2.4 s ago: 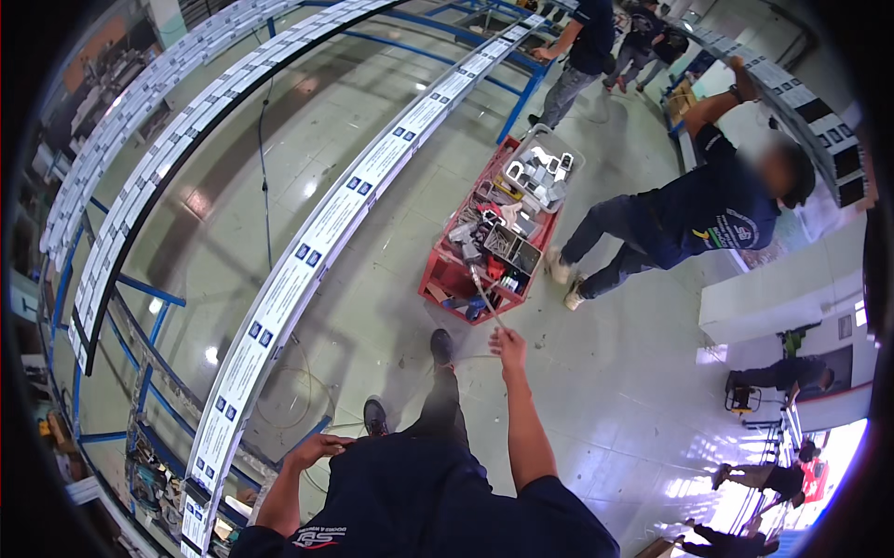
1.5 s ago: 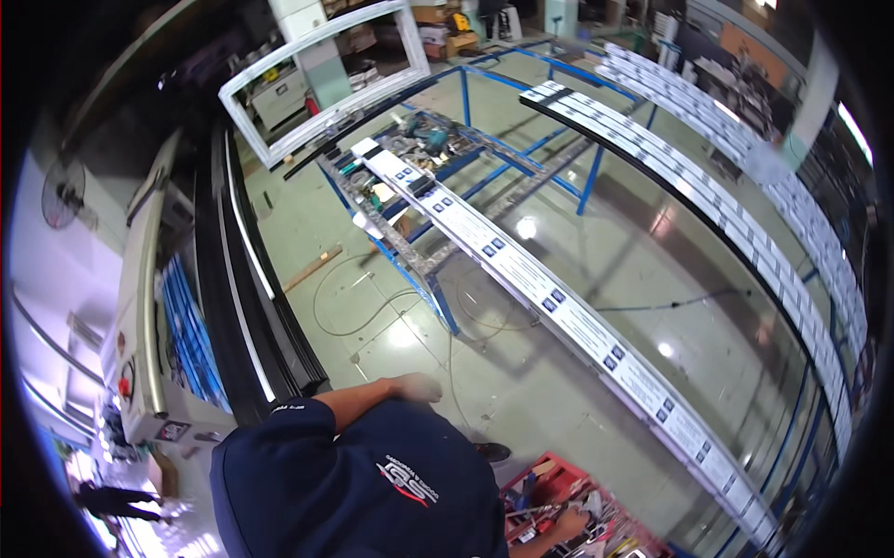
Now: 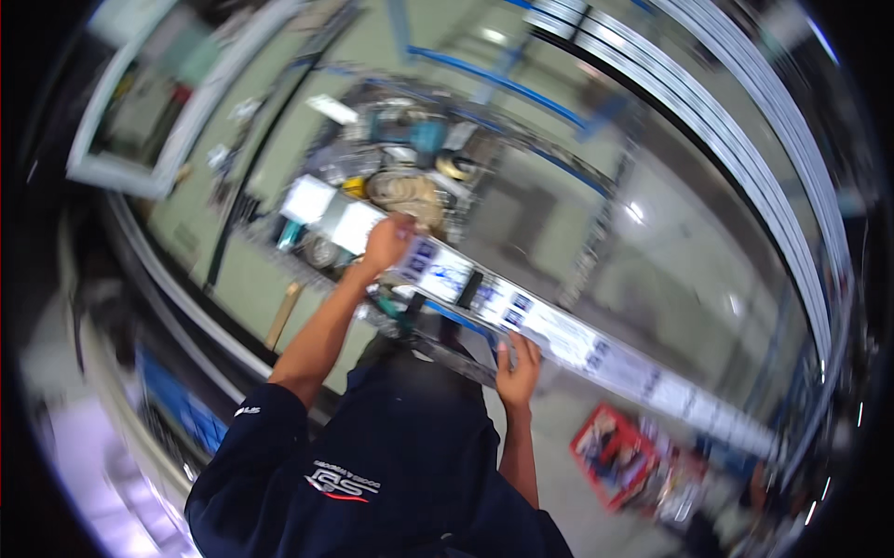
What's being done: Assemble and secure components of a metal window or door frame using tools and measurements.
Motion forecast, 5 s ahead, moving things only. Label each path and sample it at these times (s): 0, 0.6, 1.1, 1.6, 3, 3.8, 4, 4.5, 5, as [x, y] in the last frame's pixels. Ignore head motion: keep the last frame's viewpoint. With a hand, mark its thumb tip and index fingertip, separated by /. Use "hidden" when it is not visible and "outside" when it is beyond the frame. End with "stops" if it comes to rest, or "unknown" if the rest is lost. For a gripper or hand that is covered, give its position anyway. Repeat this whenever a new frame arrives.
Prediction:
red tool cart: [629, 463] [629, 463] [629, 463] [628, 462] [611, 457] stops
long white film-covered aluminum profile: [559, 332] [582, 348] stops
silver aluminum connector block: hidden hidden hidden hidden hidden [648, 513] [652, 507] [659, 486] [600, 455]
silver aluminum connector block: hidden hidden hidden hidden hidden hidden hidden [654, 500] [588, 482]
left hand: [408, 232]/[410, 222] [493, 360]/[502, 359] [452, 356]/[465, 347] [456, 355]/[459, 347] [491, 401]/[493, 388] [517, 411]/[517, 401] [502, 408]/[506, 397] [639, 478]/[648, 460] [598, 467]/[608, 448]
right hand: [499, 342]/[507, 329] [487, 419]/[499, 420] [610, 447]/[609, 443] [594, 465]/[603, 459] [606, 464]/[604, 456] [642, 508]/[640, 514] [656, 504]/[652, 506] [638, 497]/[641, 499] [589, 480]/[591, 477]

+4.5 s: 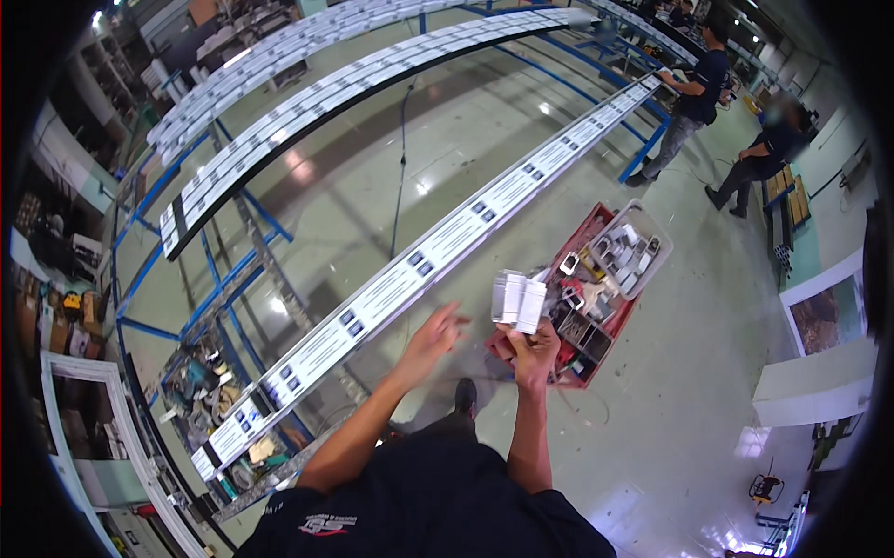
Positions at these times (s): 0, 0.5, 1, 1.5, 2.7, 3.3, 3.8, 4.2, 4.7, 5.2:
silver aluminum connector block: [508, 297] [422, 367] [394, 379] [350, 371] [261, 390] [272, 407] [270, 417] [249, 409] [254, 406] [258, 413]
silver aluminum connector block: [531, 306] [473, 382] [596, 286] hidden hidden hidden hidden hidden hidden hidden
left hand: [459, 332]/[460, 309] [433, 374]/[424, 354] [402, 376]/[399, 375] [367, 373]/[345, 362] [264, 396]/[258, 382] [276, 414]/[273, 403] [275, 419]/[265, 420] [255, 409]/[244, 407] [256, 420]/[244, 394] [262, 425]/[246, 408]
right hand: [510, 329]/[519, 325] [464, 383]/[471, 376] [606, 289]/[598, 286] [409, 331]/[401, 331] [261, 374]/[266, 374] [272, 399]/[277, 396] [276, 418]/[278, 402] [256, 401]/[260, 392] [262, 407]/[263, 396] [265, 411]/[262, 401]

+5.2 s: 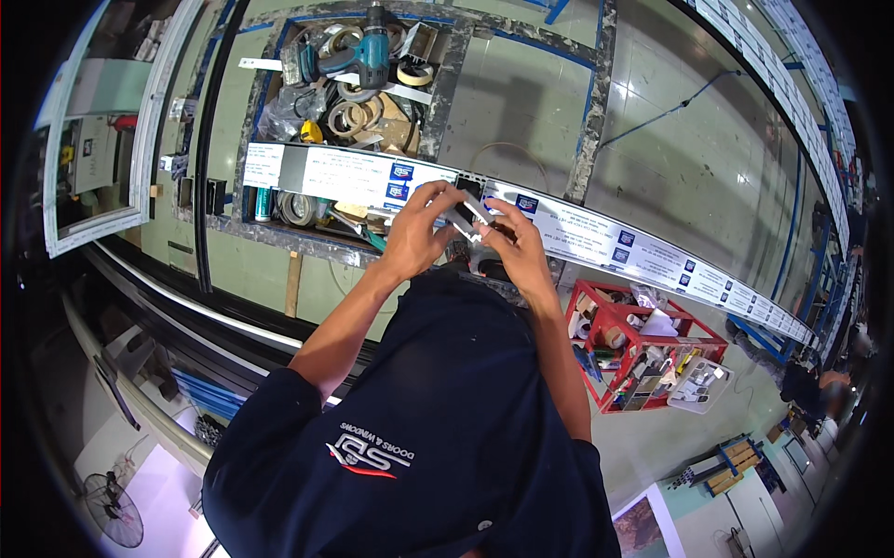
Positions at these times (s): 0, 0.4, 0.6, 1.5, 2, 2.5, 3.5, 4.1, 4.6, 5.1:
silver aluminum connector block: [468, 215] [469, 202] stops
left hand: [455, 230]/[463, 196] [464, 199]/[457, 176] [465, 196]/[455, 177] [464, 194]/[465, 175] [462, 199]/[465, 178] [458, 197]/[462, 178] [467, 192]/[452, 169] [465, 188]/[465, 178] [463, 200]/[455, 170] [465, 205]/[452, 179]
right hand: [484, 226]/[483, 203] [480, 227]/[486, 201] [482, 224]/[485, 198] [481, 218]/[485, 203] [478, 213]/[484, 204] [473, 211]/[481, 205] [472, 210]/[490, 194] [478, 207]/[494, 178] [478, 210]/[494, 175] [478, 195]/[491, 178]

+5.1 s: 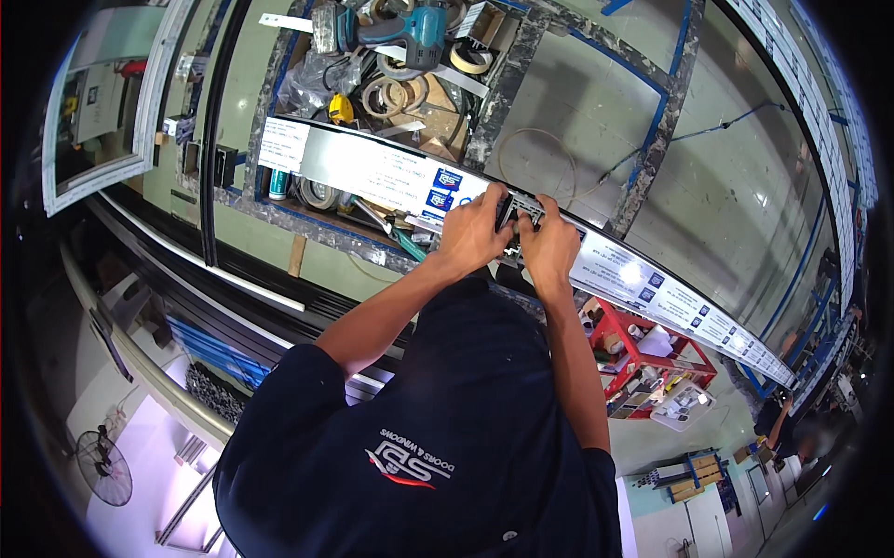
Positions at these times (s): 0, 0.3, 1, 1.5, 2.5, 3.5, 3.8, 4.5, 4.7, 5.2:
left hand: [509, 224]/[500, 194] [512, 225]/[507, 194] [511, 227]/[496, 223] [506, 223]/[493, 219] [512, 219]/[496, 221] [502, 219]/[487, 221] [503, 219]/[489, 222] [504, 217]/[493, 219] [503, 222]/[491, 225] [504, 213]/[491, 217]
right hand: [524, 214]/[540, 197] [529, 217]/[537, 196] [527, 216]/[543, 198] [519, 215]/[538, 192] [516, 221]/[550, 190] [514, 226]/[539, 206] [514, 227]/[536, 206] [515, 225]/[535, 204] [514, 231]/[535, 209] [514, 223]/[536, 204]

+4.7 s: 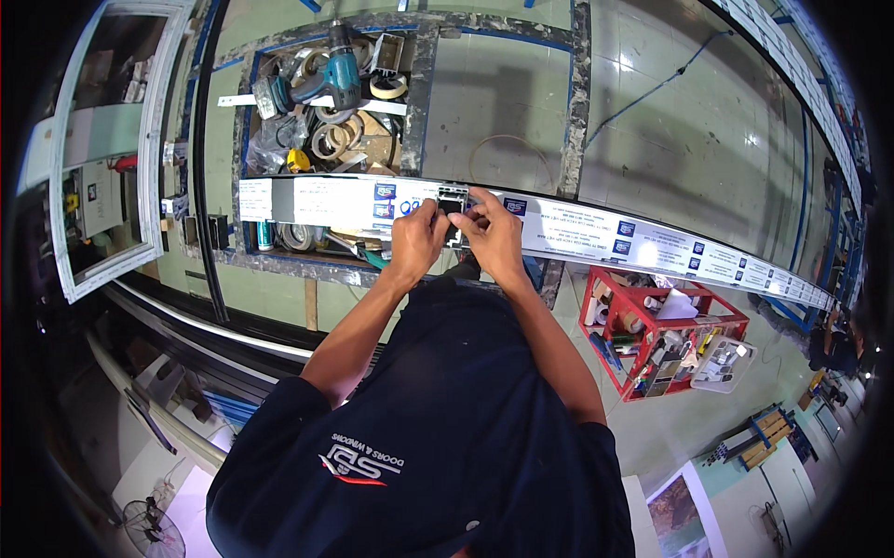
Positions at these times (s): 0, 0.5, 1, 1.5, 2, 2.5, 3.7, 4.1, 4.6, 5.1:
silver aluminum connector block: [451, 211] [450, 208] [454, 209] [456, 210] [458, 209] [459, 211] [460, 212] [468, 209] [471, 186] [519, 248]
left hand: [443, 213]/[433, 219] [443, 205]/[433, 213] [450, 209]/[431, 219] [451, 217]/[437, 210] [451, 212]/[437, 210] [459, 227]/[439, 209] [331, 147]/[334, 135] [337, 239]/[333, 250] [377, 236]/[370, 253] [355, 230]/[349, 240]
right hand: [454, 217]/[470, 193] [454, 211]/[471, 188] [455, 212]/[477, 193] [459, 220]/[478, 195] [463, 201]/[479, 181] [465, 199]/[468, 182] [466, 233]/[453, 171] [471, 228]/[459, 176] [463, 188]/[464, 166] [514, 243]/[520, 229]

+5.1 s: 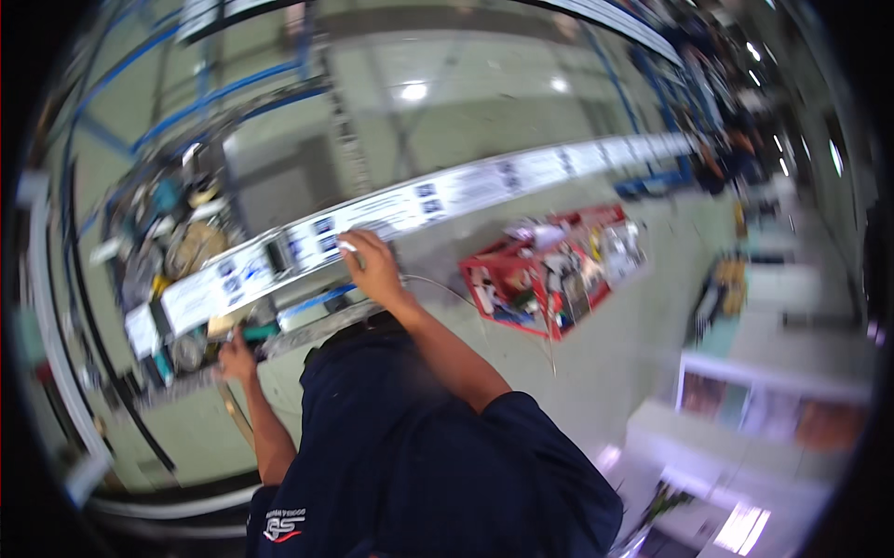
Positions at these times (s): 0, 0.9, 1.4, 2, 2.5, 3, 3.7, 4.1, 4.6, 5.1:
long white film-covered aluminum profile: [419, 204] [419, 204] [419, 204] [332, 247] [340, 250] [342, 244] [338, 232] [337, 231] [319, 240] [313, 241]
silver aluminum connector block: [351, 252] [483, 304] hidden hidden hidden hidden hidden hidden hidden hidden
green-handled mallet: [251, 333] [251, 333] [251, 333] [274, 333] [279, 336] [262, 341] [289, 338] [272, 332] [262, 331] [262, 332]
left hand: [237, 327]/[239, 341] [234, 339]/[238, 352] [194, 329]/[195, 339] [139, 324]/[132, 323] [144, 319]/[145, 322] [143, 310]/[141, 311] [146, 312]/[150, 313] [149, 308]/[151, 311] [144, 321]/[140, 322] [160, 358]/[162, 352]
right hand: [345, 250]/[343, 237] [477, 295]/[480, 294] [473, 268]/[474, 264] [294, 336]/[301, 328] [289, 343]/[303, 337] [273, 357]/[293, 352] [310, 360]/[333, 354] [293, 358]/[311, 354] [279, 347]/[281, 330] [284, 347]/[282, 328]

